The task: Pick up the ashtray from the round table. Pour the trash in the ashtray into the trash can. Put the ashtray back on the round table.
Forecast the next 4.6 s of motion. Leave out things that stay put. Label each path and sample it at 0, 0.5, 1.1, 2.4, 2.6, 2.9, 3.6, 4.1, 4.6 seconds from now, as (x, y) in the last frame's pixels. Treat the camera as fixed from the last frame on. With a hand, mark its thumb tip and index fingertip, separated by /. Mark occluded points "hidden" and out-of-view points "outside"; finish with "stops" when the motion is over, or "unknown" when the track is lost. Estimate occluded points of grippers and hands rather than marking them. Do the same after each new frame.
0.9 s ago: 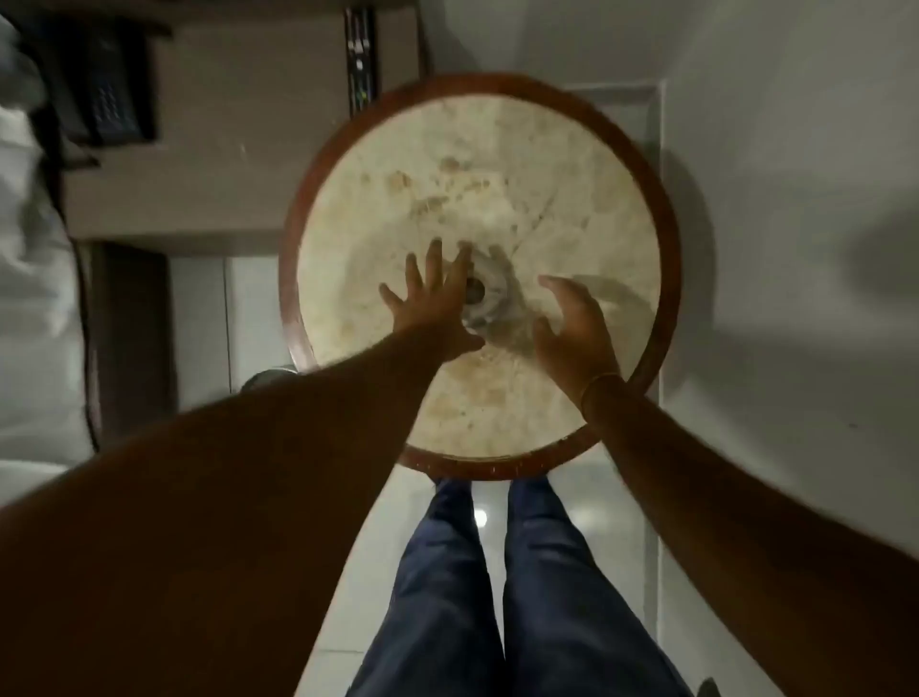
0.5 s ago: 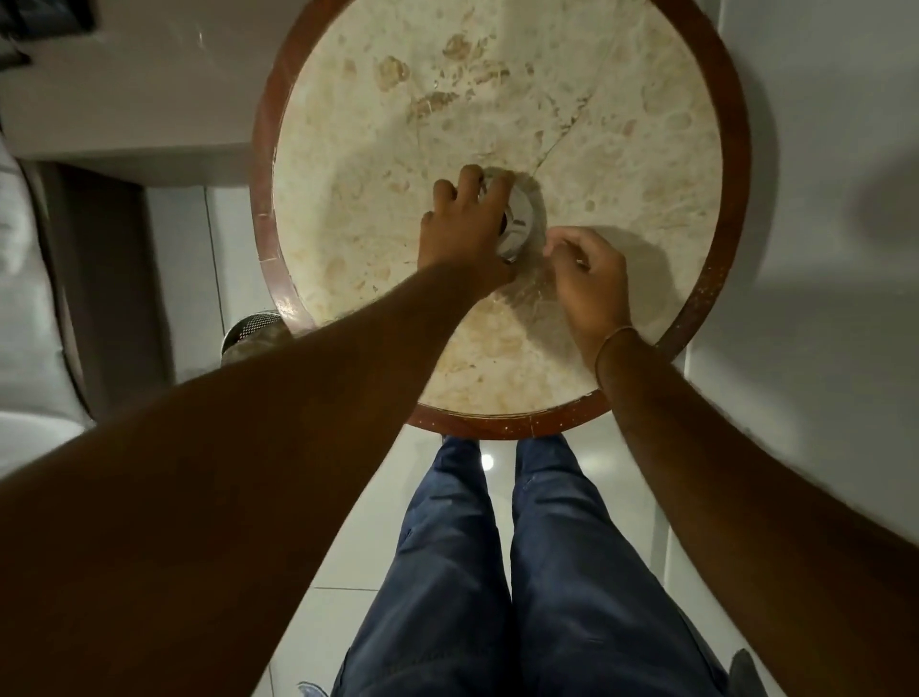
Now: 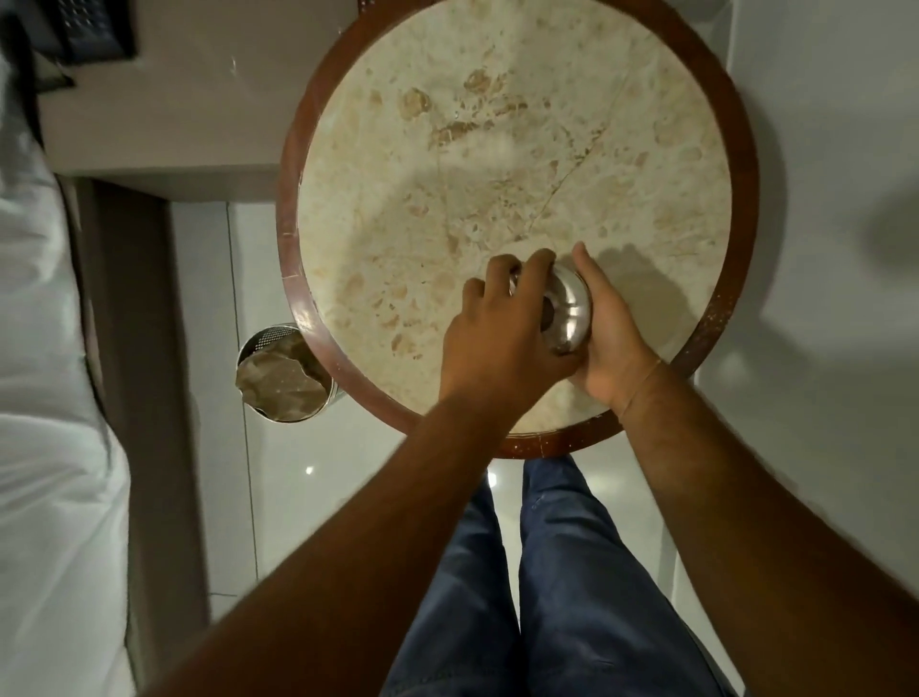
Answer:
steel ashtray lid with center hole: (551, 308) (348, 416) (261, 557) (222, 555) (225, 543) (217, 541) (186, 535) (210, 430) (391, 320)
round steel ashtray bowl: (560, 312) (442, 316) (160, 421) (150, 425) (21, 434) (173, 418) (226, 386) (277, 384) (420, 315)
left hand: (578, 348)/(542, 251) (416, 439)/(326, 355) (305, 558)/(232, 512) (244, 538)/(190, 537) (247, 530)/(193, 527) (241, 524)/(183, 521) (218, 511)/(159, 514) (262, 447)/(185, 376) (444, 364)/(382, 253)
right hand: (575, 250)/(515, 279) (458, 256)/(400, 285) (127, 384)/(127, 396) (121, 460)/(124, 391) (1, 476)/outside (149, 446)/(154, 389) (190, 405)/(213, 349) (254, 343)/(247, 371) (421, 264)/(389, 292)

